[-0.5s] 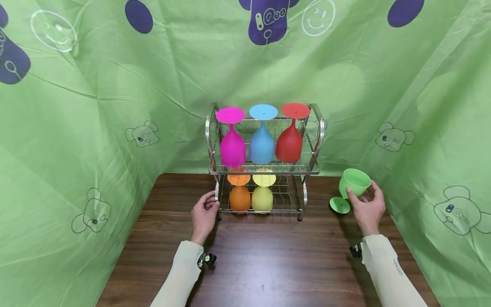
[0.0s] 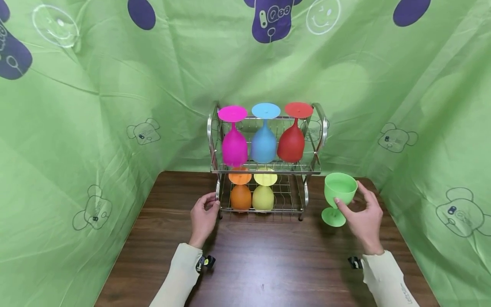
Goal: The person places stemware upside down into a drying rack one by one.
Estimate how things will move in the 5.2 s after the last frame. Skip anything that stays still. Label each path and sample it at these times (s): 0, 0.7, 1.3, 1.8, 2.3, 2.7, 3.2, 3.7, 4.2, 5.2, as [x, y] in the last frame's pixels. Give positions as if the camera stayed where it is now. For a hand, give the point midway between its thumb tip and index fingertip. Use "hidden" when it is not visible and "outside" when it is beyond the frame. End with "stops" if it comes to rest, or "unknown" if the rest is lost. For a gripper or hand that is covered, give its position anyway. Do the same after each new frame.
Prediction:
green plastic wine glass: [338, 195] [299, 207] [281, 218] [278, 222] [277, 219] [276, 215] [279, 217] [283, 223] [286, 214] [292, 196]
left hand: [216, 199] [249, 213] [261, 220] [261, 223] [257, 220] [253, 220] [255, 224] [258, 226] [248, 219] [211, 198]
right hand: [348, 191] [301, 209] [268, 224] [265, 230] [270, 226] [285, 220] [288, 220] [288, 224] [290, 217] [291, 199]

